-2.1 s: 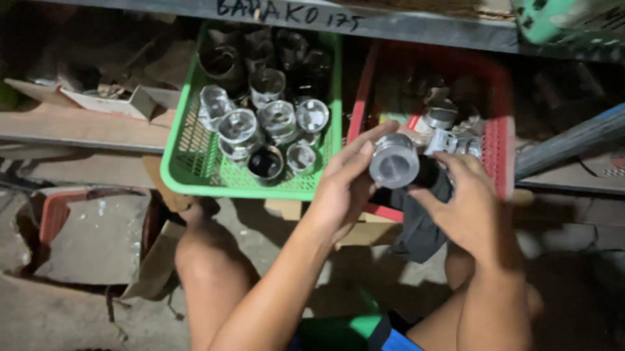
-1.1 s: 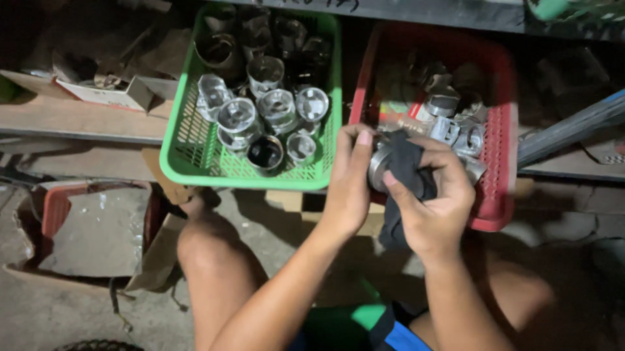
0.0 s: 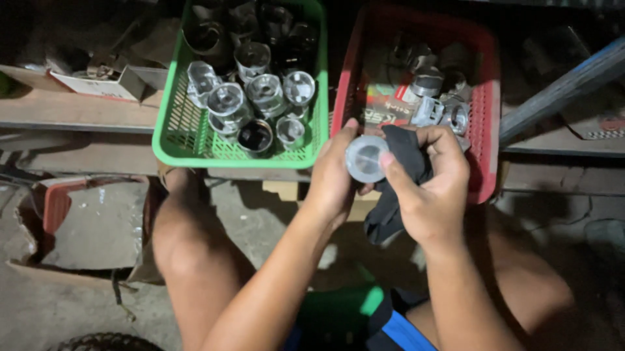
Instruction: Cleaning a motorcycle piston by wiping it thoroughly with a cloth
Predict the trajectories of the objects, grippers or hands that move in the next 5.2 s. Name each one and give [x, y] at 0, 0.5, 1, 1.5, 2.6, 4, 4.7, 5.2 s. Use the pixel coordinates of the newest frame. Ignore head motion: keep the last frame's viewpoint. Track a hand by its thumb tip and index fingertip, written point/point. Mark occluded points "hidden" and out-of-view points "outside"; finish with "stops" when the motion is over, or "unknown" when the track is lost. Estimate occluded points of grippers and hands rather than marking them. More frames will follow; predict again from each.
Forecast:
silver motorcycle piston: [368, 159] [362, 158] [362, 168] [359, 164] [360, 141] [341, 150] [358, 144] [377, 148]
dark gray cloth: [400, 180] [379, 182] [379, 177] [374, 187] [380, 196] [405, 176] [396, 195] [383, 203]
left hand: [351, 120]/[378, 133] [362, 117]/[375, 123] [348, 139]/[374, 147] [342, 142]/[371, 152] [342, 118]/[362, 113] [368, 148]/[365, 147] [336, 117]/[359, 117] [369, 137]/[373, 126]
right hand: [379, 154]/[406, 147] [363, 175]/[372, 163] [377, 159]/[375, 158] [370, 191]/[360, 190] [386, 168]/[388, 156] [416, 166]/[447, 159] [390, 171]/[401, 141] [375, 172]/[386, 135]

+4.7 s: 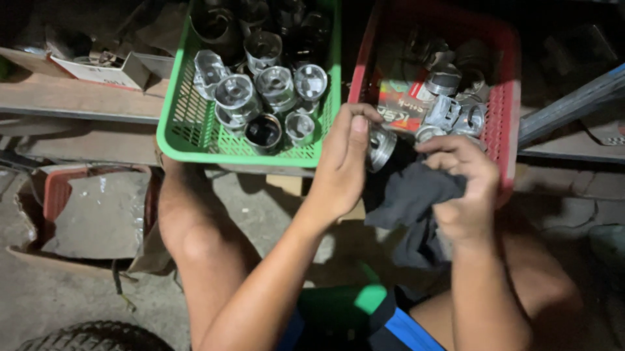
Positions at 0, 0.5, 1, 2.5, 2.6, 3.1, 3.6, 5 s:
silver motorcycle piston: [379, 148] [397, 153] [400, 142] [397, 148] [399, 148] [409, 145] [411, 154] [406, 151]
dark gray cloth: [413, 202] [399, 209] [403, 197] [409, 195] [410, 195] [410, 194] [419, 191] [407, 204]
left hand: [357, 120]/[380, 119] [393, 143]/[396, 131] [409, 159]/[399, 120] [404, 169]/[413, 135] [405, 168]/[411, 141] [413, 164]/[419, 130] [401, 183]/[422, 134] [406, 177]/[411, 129]
right hand: [408, 176]/[420, 145] [393, 177]/[406, 139] [391, 151]/[410, 148] [402, 167]/[439, 109] [404, 161]/[433, 108] [407, 160]/[430, 130] [454, 179]/[481, 144] [398, 172]/[424, 119]

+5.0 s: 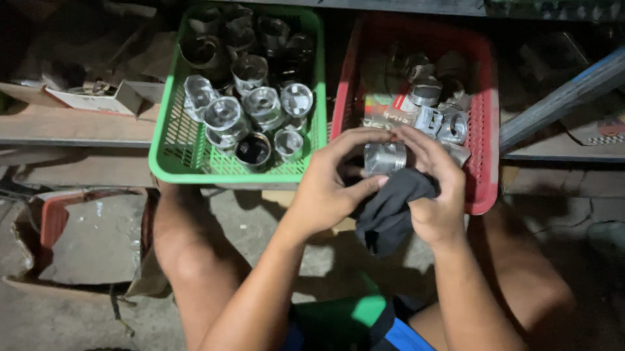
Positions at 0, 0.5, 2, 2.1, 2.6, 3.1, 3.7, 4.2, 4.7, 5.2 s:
silver motorcycle piston: [385, 158] [388, 154] [392, 163] [393, 163] [390, 155] [391, 161] [390, 167] [398, 189] [398, 189] [388, 175]
dark gray cloth: [390, 209] [387, 205] [401, 205] [400, 206] [395, 205] [399, 202] [394, 217] [416, 214] [413, 217] [389, 222]
left hand: [386, 183]/[387, 137] [385, 173]/[383, 136] [392, 188]/[394, 141] [393, 190]/[394, 141] [381, 181]/[379, 120] [384, 194]/[390, 134] [386, 200]/[388, 143] [388, 217]/[397, 158] [384, 213]/[398, 160] [387, 203]/[383, 144]
right hand: [379, 179]/[400, 127] [370, 174]/[395, 157] [391, 172]/[430, 133] [391, 173]/[425, 120] [393, 184]/[410, 147] [423, 183]/[435, 166] [404, 193]/[396, 141] [420, 213]/[407, 154] [416, 198]/[400, 150] [414, 209]/[396, 149]

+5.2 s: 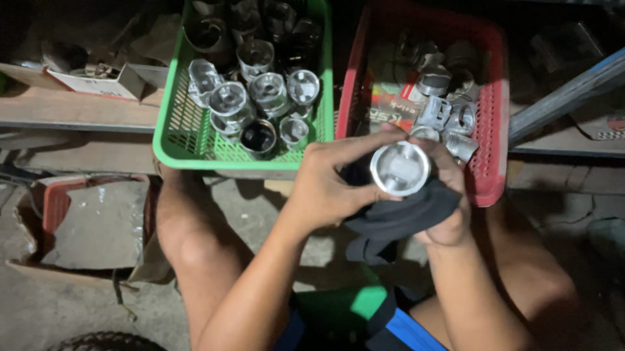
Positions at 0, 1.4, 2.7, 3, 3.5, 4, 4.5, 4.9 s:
silver motorcycle piston: [400, 169] [391, 195] [405, 183] [400, 171] [402, 188] [411, 183] [381, 186] [398, 185]
left hand: [399, 198]/[397, 136] [375, 206]/[399, 172] [387, 187]/[420, 156] [380, 185]/[413, 147] [387, 201]/[416, 167] [409, 213]/[422, 143] [399, 183]/[377, 173] [396, 189]/[377, 179]
right hand: [428, 204]/[410, 142] [393, 186]/[402, 158] [414, 181]/[407, 143] [417, 191]/[400, 134] [403, 184]/[396, 169] [418, 190]/[403, 171] [385, 185]/[392, 157] [385, 176]/[402, 166]

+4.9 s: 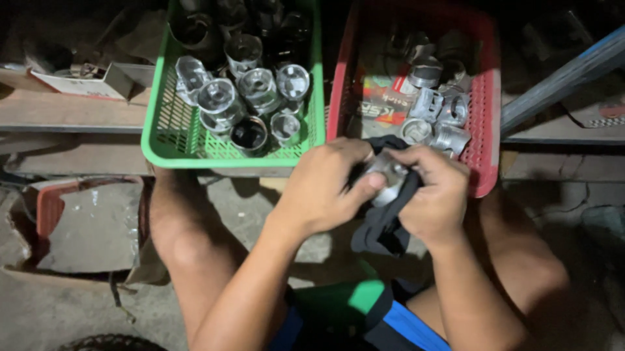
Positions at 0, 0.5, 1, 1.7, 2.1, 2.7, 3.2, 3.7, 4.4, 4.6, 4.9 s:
silver motorcycle piston: [387, 177] [398, 169] [382, 175] [381, 175] [389, 162] [382, 168] [380, 162] [383, 149] [362, 156] stops
dark gray cloth: [385, 216] [392, 221] [392, 214] [383, 214] [391, 202] [383, 209] [383, 206] [382, 202] [373, 211] [383, 211] [393, 201]
left hand: [384, 181]/[366, 172] [401, 196]/[392, 138] [396, 187]/[371, 169] [388, 177]/[363, 181] [390, 176]/[377, 146] [392, 182]/[362, 165] [381, 166]/[364, 150] [379, 158]/[379, 126] [330, 114]/[378, 133] stops
right hand: [375, 169]/[391, 157] [394, 184]/[388, 164] [381, 186]/[384, 166] [372, 165]/[386, 151] [374, 170]/[396, 134] [368, 171]/[379, 150] [373, 151]/[379, 148] [374, 161]/[375, 160] [381, 202]/[364, 185] [382, 193]/[376, 183] [388, 182]/[393, 160]

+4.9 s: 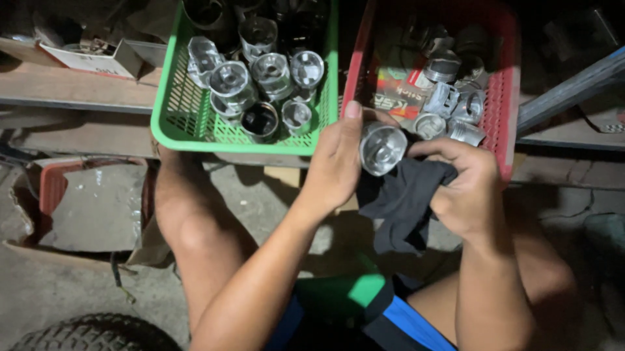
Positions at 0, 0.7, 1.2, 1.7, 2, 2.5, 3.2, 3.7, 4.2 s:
silver motorcycle piston: [383, 148] [389, 156] [391, 172] [391, 168] [389, 166] [386, 155] [375, 162] [372, 159] [396, 148]
dark gray cloth: [405, 198] [401, 191] [398, 194] [397, 193] [393, 196] [391, 192] [393, 186] [399, 190] [391, 192]
left hand: [352, 105]/[399, 128] [379, 125]/[389, 137] [398, 146]/[390, 149] [392, 149]/[389, 146] [388, 147]/[378, 148] [377, 133]/[379, 136] [370, 116]/[378, 148] [366, 100]/[377, 123] [388, 138]/[395, 127]
right hand: [401, 178]/[408, 156] [393, 169]/[404, 149] [396, 156]/[406, 167] [393, 169]/[397, 160] [392, 165]/[402, 166] [394, 172]/[396, 146] [403, 169]/[393, 155] [391, 165]/[404, 128] [410, 151]/[400, 132]

